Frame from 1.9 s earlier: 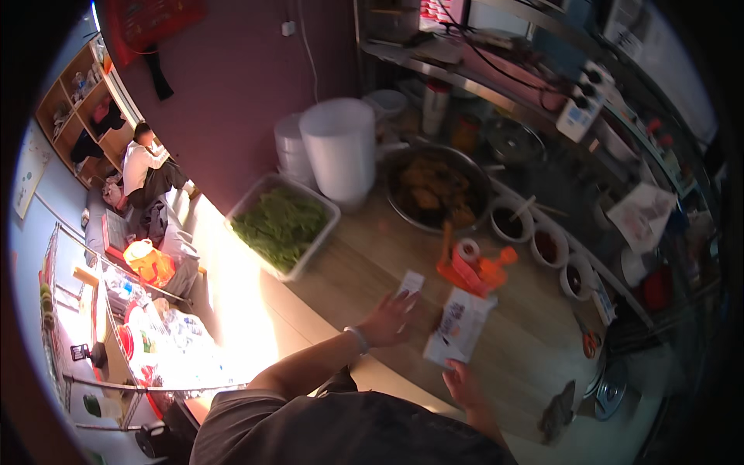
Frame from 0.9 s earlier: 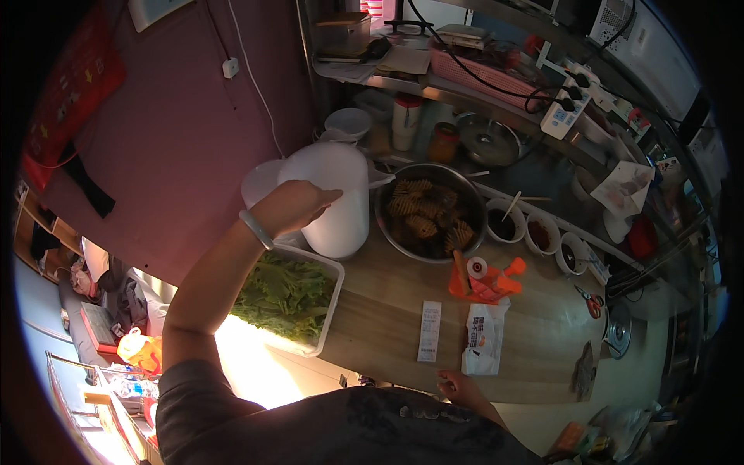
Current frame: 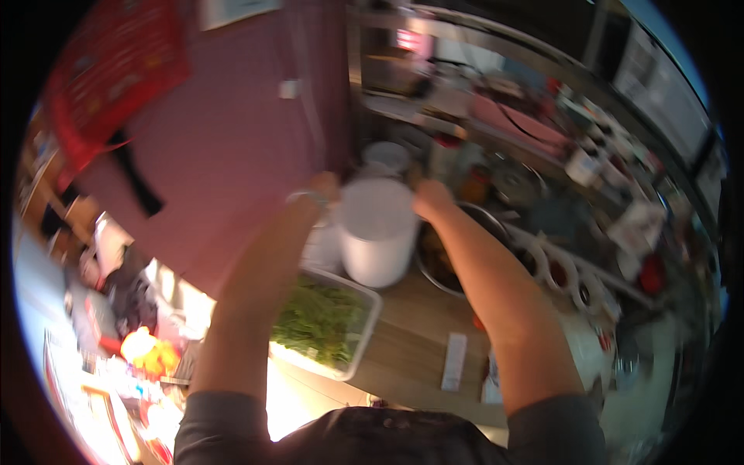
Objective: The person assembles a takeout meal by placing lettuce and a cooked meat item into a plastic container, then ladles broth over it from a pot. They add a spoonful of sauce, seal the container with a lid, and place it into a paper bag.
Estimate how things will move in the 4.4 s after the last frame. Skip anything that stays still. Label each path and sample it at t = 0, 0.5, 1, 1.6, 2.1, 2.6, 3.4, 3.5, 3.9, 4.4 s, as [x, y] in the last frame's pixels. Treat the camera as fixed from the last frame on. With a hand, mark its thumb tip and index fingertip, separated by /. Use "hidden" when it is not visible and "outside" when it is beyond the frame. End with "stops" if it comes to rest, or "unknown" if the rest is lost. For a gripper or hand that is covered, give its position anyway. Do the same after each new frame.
clear round plastic takeout bowl: [377, 209] [386, 210] [379, 203] [492, 376] [566, 441] [579, 407] [431, 372] [429, 362] [421, 344] [419, 341]
metal ladle with wooden handle: [486, 287] [486, 287] [486, 287] [486, 287] [486, 287] [486, 287] [486, 287] [486, 287] [492, 273] [481, 296]
left hand: [335, 201]/[333, 200] [347, 205]/[347, 201] [337, 198]/[336, 200] [456, 379]/[462, 315] [553, 430]/[549, 420] [563, 411]/[557, 397] [396, 393]/[405, 379] [395, 379]/[399, 365] [387, 353]/[394, 347] [386, 355]/[390, 344]
right hand: [421, 201]/[422, 204] [424, 207]/[431, 208] [413, 195]/[422, 203] [515, 368]/[519, 370] [583, 449]/[581, 446] [584, 443]/[583, 442] [542, 374]/[541, 366] [520, 349]/[521, 337] [488, 298]/[492, 270] [492, 327]/[491, 299]

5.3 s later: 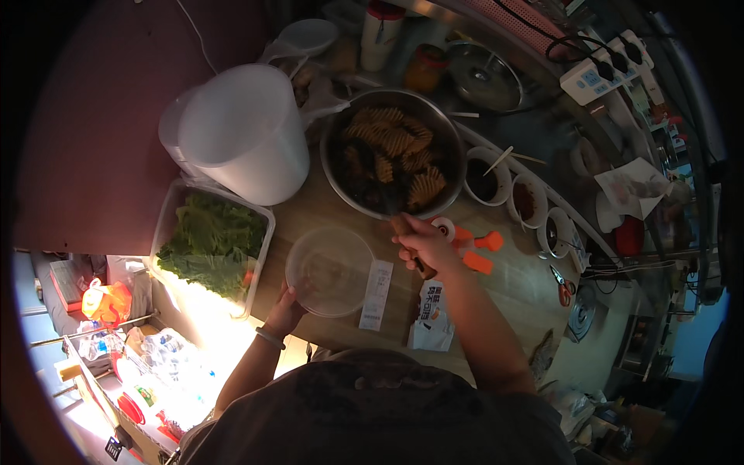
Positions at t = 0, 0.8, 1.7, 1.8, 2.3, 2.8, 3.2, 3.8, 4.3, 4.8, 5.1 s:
clear round plastic takeout bowl: [330, 271] [330, 272] [331, 267] [331, 267] [331, 267] [331, 267] [334, 250] [348, 250] stops
metal ladle with wooden handle: [395, 217] [398, 221] [406, 226] [407, 226] [436, 219] stops
brown lattice-cut braised food piece: hidden hidden [378, 136] [378, 136] [378, 136] [379, 141] [369, 154] [382, 161] [390, 171] [365, 249] [356, 263]
left hand: [289, 290]/[301, 268] [290, 290]/[295, 267] [342, 166]/[345, 160] [336, 163]/[336, 156] [337, 163]/[339, 151] [355, 143]/[355, 125] [361, 133]/[358, 118] [384, 130]/[380, 118] [388, 137]/[385, 130] [363, 219]/[364, 200] [347, 258]/[349, 250]
right hand: [401, 236]/[395, 219] [403, 252]/[407, 219] [417, 255]/[408, 233] [415, 254]/[408, 233] [435, 257]/[445, 224] [369, 276]/[384, 242] [362, 269]/[363, 250] [377, 264]/[373, 252] [382, 257]/[379, 248] [384, 258]/[383, 247] [384, 264]/[382, 247]

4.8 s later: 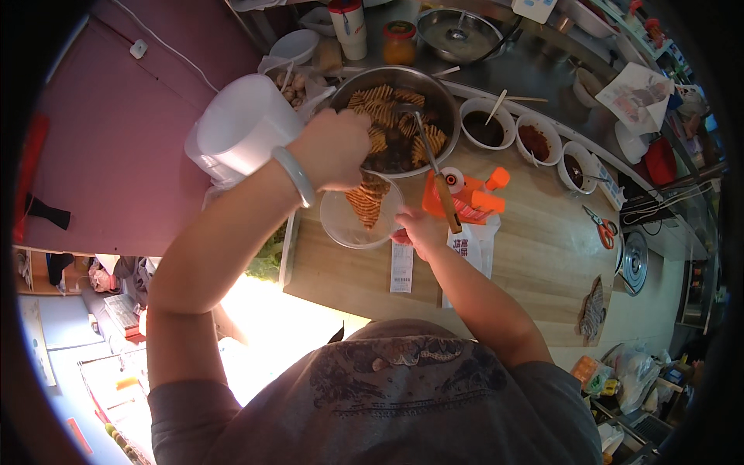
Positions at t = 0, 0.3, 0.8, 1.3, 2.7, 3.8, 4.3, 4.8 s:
clear round plastic takeout bowl: [362, 210] [367, 211] [363, 244] [497, 299] [373, 253] stops
brown lattice-cut braised food piece: [366, 201] [374, 225] [379, 252] stops
left hand: [349, 167]/[348, 153] [357, 216]/[358, 209] [336, 249]/[335, 228] [300, 265]/[299, 260] [242, 290]/[248, 283] [219, 261]/[225, 262] [224, 280]/[224, 272] [263, 308]/[272, 298]
right hand: [396, 215]/[397, 208] [399, 221]/[396, 207] [406, 246]/[398, 230] [534, 309]/[533, 292] [321, 267]/[321, 267] [329, 268]/[333, 255] [323, 267]/[328, 256] [310, 280]/[313, 272]

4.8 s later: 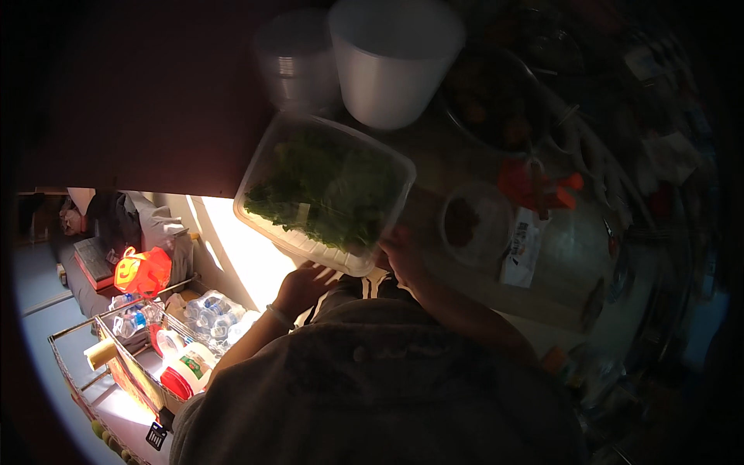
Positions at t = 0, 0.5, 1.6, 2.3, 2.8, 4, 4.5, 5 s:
rectangular plastic tub of lettuce: [325, 193] [331, 204] [321, 217] [335, 206] stops
clear plastic cling film: [325, 191] [325, 191] [325, 191] [325, 191] [333, 212] [343, 201] [304, 143] [316, 137]
left hand: [312, 269]/[323, 257] [255, 256]/[250, 248] [305, 300]/[314, 295] [308, 303]/[317, 293] [315, 294]/[320, 292] [288, 220]/[300, 222] [243, 167]/[238, 155] [317, 228]/[302, 227]
right hand: [379, 240]/[381, 231] [396, 234]/[397, 219] [352, 158]/[355, 121] [381, 253]/[383, 220] [381, 266]/[382, 226] [407, 222]/[395, 226] [343, 135]/[348, 146] [389, 255]/[386, 255]

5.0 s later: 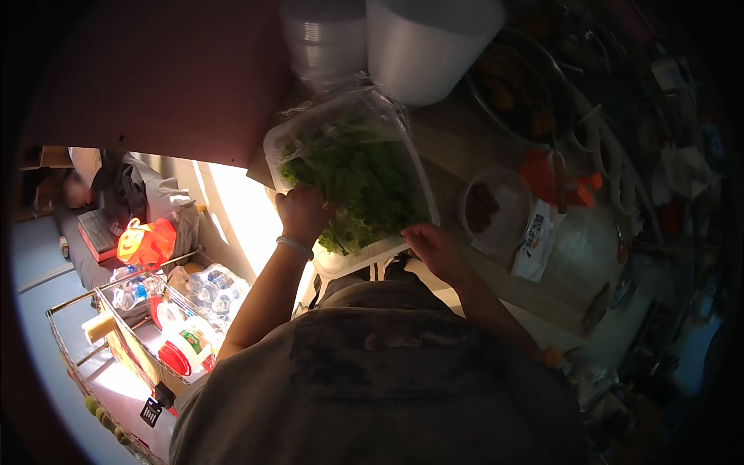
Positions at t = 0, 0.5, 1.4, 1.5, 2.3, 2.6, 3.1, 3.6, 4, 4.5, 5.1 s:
green lettuce leaf: [314, 184] [315, 180] [448, 202] [456, 205] [482, 204] [475, 204] [490, 203] stops
left hand: [332, 202]/[316, 201] [321, 202]/[313, 197] [406, 210]/[418, 179] [430, 211]/[440, 179] [473, 229]/[470, 214] [434, 233]/[438, 227] [343, 173]/[342, 158] [333, 147]/[343, 131] [330, 159]/[340, 150] [336, 148]/[349, 128] [339, 148]/[345, 144]
right hand: [407, 235]/[404, 234] [423, 241]/[418, 226] [426, 232]/[446, 167] [444, 229]/[463, 174] [491, 208]/[498, 190] [485, 203]/[485, 196] [406, 235]/[405, 216] [402, 240]/[400, 221] [407, 230]/[406, 200] [393, 235]/[391, 204] [396, 246]/[392, 215]

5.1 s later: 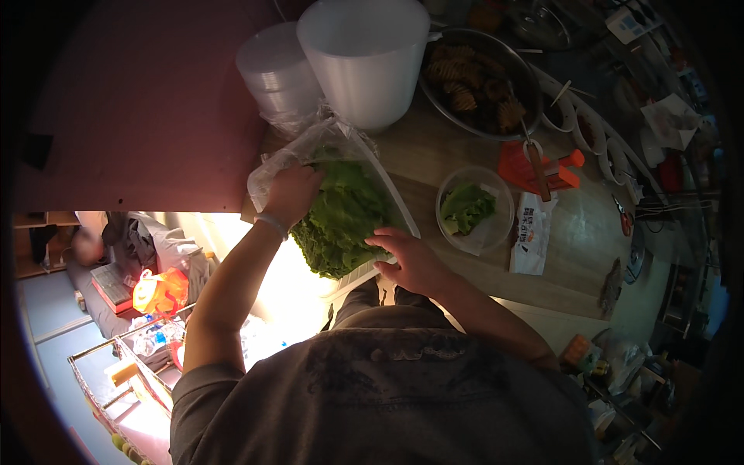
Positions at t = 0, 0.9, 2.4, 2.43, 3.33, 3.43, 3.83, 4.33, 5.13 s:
clear plastic cling film: [312, 142] [312, 142] [312, 142] [312, 142] [317, 140] [313, 142] [317, 145] [308, 154] [317, 177]
green lettuce leaf: [335, 186] [485, 200] [472, 208] [472, 208] [459, 205] [461, 194] stops
left hand: [314, 182]/[319, 178] [453, 215]/[458, 203] [447, 217]/[444, 217] [447, 217]/[443, 218] [280, 147]/[276, 143] [279, 143]/[273, 141] [289, 128]/[281, 128] [277, 154]/[278, 156] [277, 214]/[256, 174]
right hand: [378, 265]/[369, 237] [493, 209]/[506, 189] [491, 214]/[490, 207] [492, 213]/[491, 206] [464, 213]/[469, 208] [438, 216]/[442, 205] [363, 145]/[378, 131] [343, 145]/[349, 136] [370, 189]/[363, 149]

